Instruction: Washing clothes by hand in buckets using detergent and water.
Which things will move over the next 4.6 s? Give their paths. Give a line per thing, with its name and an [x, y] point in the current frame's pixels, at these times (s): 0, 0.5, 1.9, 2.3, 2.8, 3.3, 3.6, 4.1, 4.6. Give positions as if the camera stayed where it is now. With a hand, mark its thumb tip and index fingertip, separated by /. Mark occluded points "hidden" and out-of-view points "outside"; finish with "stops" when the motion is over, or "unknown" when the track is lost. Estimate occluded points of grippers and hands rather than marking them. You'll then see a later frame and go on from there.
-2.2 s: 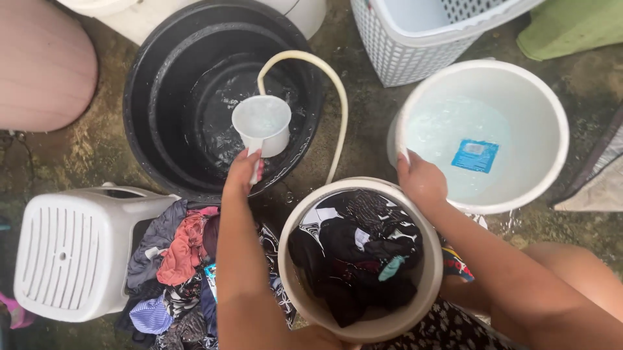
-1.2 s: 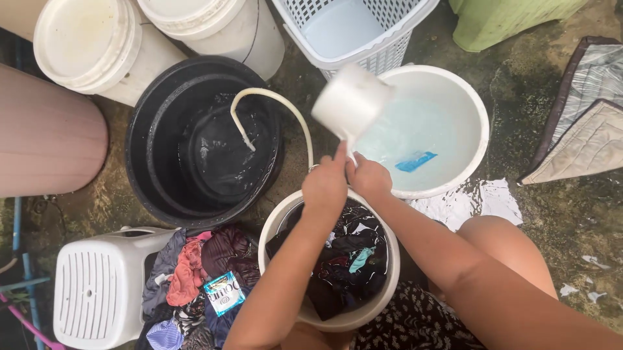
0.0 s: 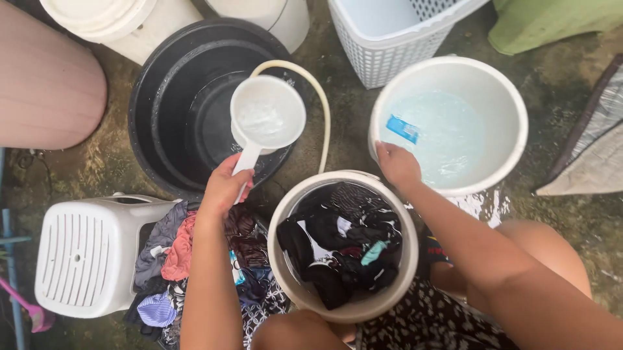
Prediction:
white plastic water dipper: [266, 115] [397, 76] [276, 89] stops
blue detergent sachet: [403, 129] [403, 129] [447, 101] [444, 104] [449, 103] [443, 104] [445, 95] [452, 93] [538, 74]
left hand: [253, 172]/[252, 157] [349, 168]/[352, 139] [416, 163]/[410, 152] [412, 163]/[408, 155] [408, 162]/[405, 159] [407, 162]/[405, 159] [408, 163]/[406, 160] [409, 163]/[406, 160] [422, 126]/[409, 110]
right hand: [381, 143]/[383, 146] [388, 145]/[396, 126] [436, 121]/[436, 130] [428, 126]/[428, 128] [437, 128]/[438, 125] [432, 122]/[433, 117] [416, 127]/[442, 114] [424, 121]/[439, 116] [432, 111]/[426, 115]

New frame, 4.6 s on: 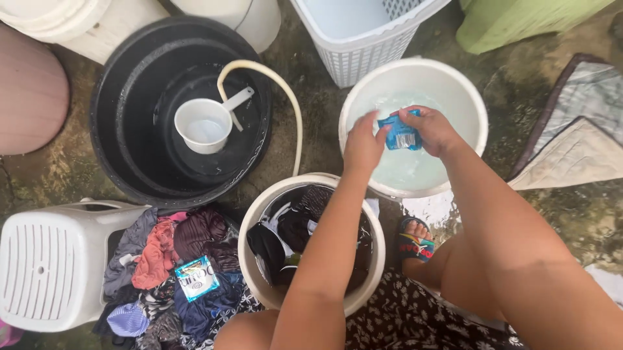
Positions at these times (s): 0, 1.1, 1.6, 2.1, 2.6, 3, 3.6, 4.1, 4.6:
blue detergent sachet: [401, 132] [393, 145] [401, 130] [393, 136] [382, 130] [402, 137] [385, 148] [393, 154] [415, 100]
left hand: [390, 129]/[377, 111] [384, 133]/[386, 132] [381, 122]/[381, 126] [383, 132]/[380, 136] [371, 128]/[372, 135] [373, 150]/[359, 142] [382, 159]/[380, 163] [380, 169]/[377, 168] [381, 163]/[380, 158]
right hand: [401, 112]/[395, 116] [392, 130]/[390, 132] [392, 113]/[392, 116] [383, 123]/[387, 123] [386, 116]/[388, 121] [400, 128]/[406, 125] [388, 138]/[382, 150] [387, 141]/[394, 148] [407, 105]/[411, 102]

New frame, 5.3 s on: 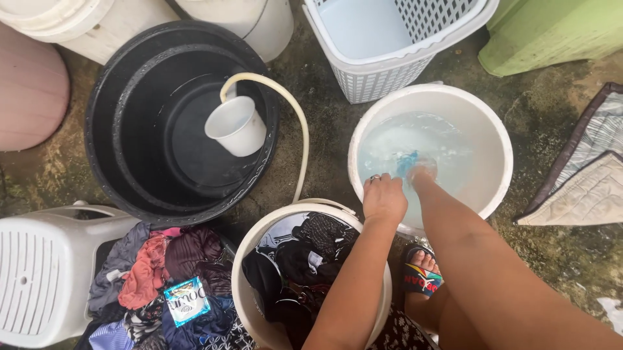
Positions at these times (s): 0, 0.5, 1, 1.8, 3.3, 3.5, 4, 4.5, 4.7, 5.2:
blue detergent sachet: [408, 162] [397, 158] [390, 153] [397, 171] [393, 172] [395, 164] [409, 161] [392, 171] [403, 152] [397, 174]
left hand: [395, 193]/[396, 192] [390, 192]/[392, 191] [397, 169]/[371, 158] [395, 185]/[386, 177] [385, 167]/[380, 165] [392, 163]/[388, 167] [405, 181]/[400, 172] [393, 169]/[377, 165] [393, 156]/[384, 161] [390, 176]/[383, 177]
right hand: [407, 165]/[405, 164] [399, 158]/[406, 157] [407, 154]/[396, 158] [398, 179]/[398, 183] [394, 166]/[393, 167] [397, 154]/[386, 162] [405, 156]/[398, 162] [386, 175]/[389, 178] [402, 152]/[402, 152] [402, 170]/[402, 165]

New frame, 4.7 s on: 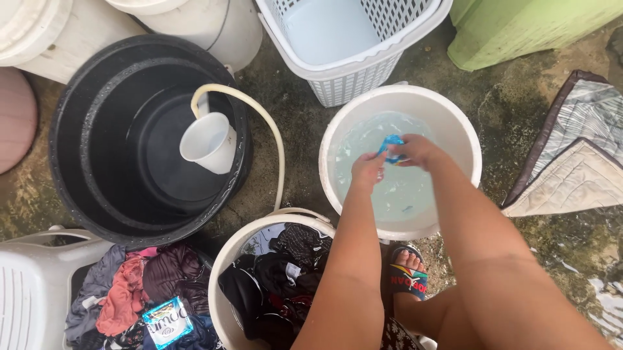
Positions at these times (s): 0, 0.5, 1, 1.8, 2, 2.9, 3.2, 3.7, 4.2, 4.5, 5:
blue detergent sachet: [391, 149] [389, 170] [388, 164] [391, 160] [387, 190] [386, 179] [386, 174] [391, 163] [399, 182] [404, 194] [392, 238]
left hand: [382, 153]/[373, 159] [380, 173]/[374, 175] [380, 166]/[375, 163] [385, 169]/[385, 173] [376, 179]/[375, 181] [380, 181]/[373, 178] [379, 164]/[377, 165] [390, 178]/[386, 174] [389, 204]/[384, 197] [361, 239]/[355, 218] [313, 277]/[288, 246]
right hand: [390, 149]/[390, 149] [391, 166]/[392, 162] [386, 159]/[385, 157] [388, 152]/[381, 160] [378, 180]/[377, 184] [384, 177]/[388, 177] [385, 156]/[377, 162] [395, 144]/[394, 156] [415, 140]/[415, 150] [420, 126]/[422, 134] [410, 151]/[428, 153]

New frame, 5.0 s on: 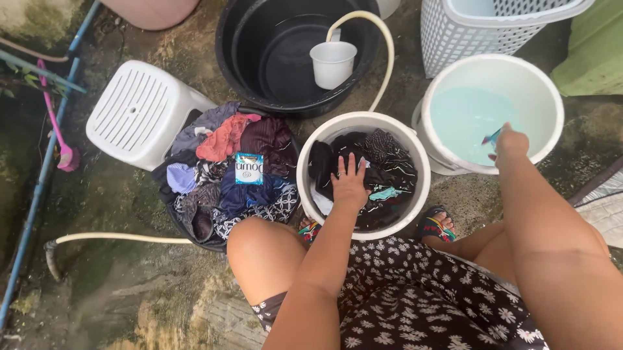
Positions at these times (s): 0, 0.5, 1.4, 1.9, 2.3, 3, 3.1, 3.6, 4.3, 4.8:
blue detergent sachet: [494, 137] [469, 113] stops
mint green and black garment: [386, 193] [386, 193] [391, 165] [397, 138] [387, 178] [403, 150] [409, 140] [412, 165] [393, 164] [408, 170]
teal blue garment: hidden hidden [388, 215] [388, 215] [388, 215] [375, 186] [373, 174] [369, 162] [368, 155] [383, 161]
maroon garment: hidden hidden hidden [395, 192] [395, 192] [395, 192] [395, 192] [395, 192] [395, 192] [382, 194]
left hand: [370, 194]/[362, 160] [359, 194]/[356, 177] [350, 189]/[349, 178] [357, 179]/[352, 168] [382, 228]/[384, 199] [379, 174]/[372, 164] [384, 163]/[376, 147] [367, 155]/[352, 141] [350, 171]/[342, 161] [367, 185]/[350, 163]
right hand: [503, 122]/[513, 135] [378, 168]/[385, 150] [397, 157]/[399, 150] [412, 114]/[408, 109] [396, 181]/[389, 169] [409, 132]/[406, 126] [404, 126]/[397, 119] [402, 144]/[402, 133] [401, 156]/[394, 150] [387, 199]/[392, 192]

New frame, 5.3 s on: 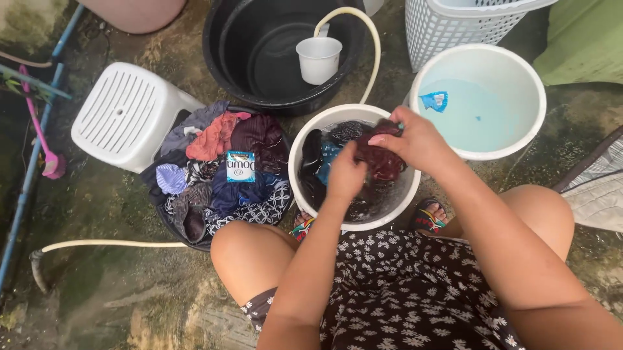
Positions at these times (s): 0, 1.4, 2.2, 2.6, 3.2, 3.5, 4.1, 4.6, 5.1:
mint green and black garment: hidden hidden [433, 126] [507, 109] stops
teal blue garment: [329, 161] [329, 161] [329, 161] [329, 161] [329, 161] [329, 161] [329, 161] [370, 167] [433, 169]
maroon garment: [381, 154] [356, 121] [465, 100] [492, 116] stops
dark garment with fine white pattern: [340, 145] [340, 145] [340, 145] [340, 145] [379, 134] [370, 118] [393, 121] [518, 129] [518, 129]
left hand: [368, 162]/[363, 147] [349, 111]/[362, 106] [356, 111]/[361, 109] [363, 163]/[362, 155] [365, 118]/[361, 113] [359, 116]/[345, 113] [372, 128]/[370, 128] [392, 172]/[375, 159] [399, 122]/[392, 122]
right hand: [376, 140]/[394, 124] [347, 132]/[358, 101] [475, 75]/[482, 82] [483, 115]/[508, 94] [410, 121]/[378, 133] [364, 114]/[362, 117] [383, 121]/[384, 137] [452, 138]/[460, 124] [391, 166]/[390, 146]

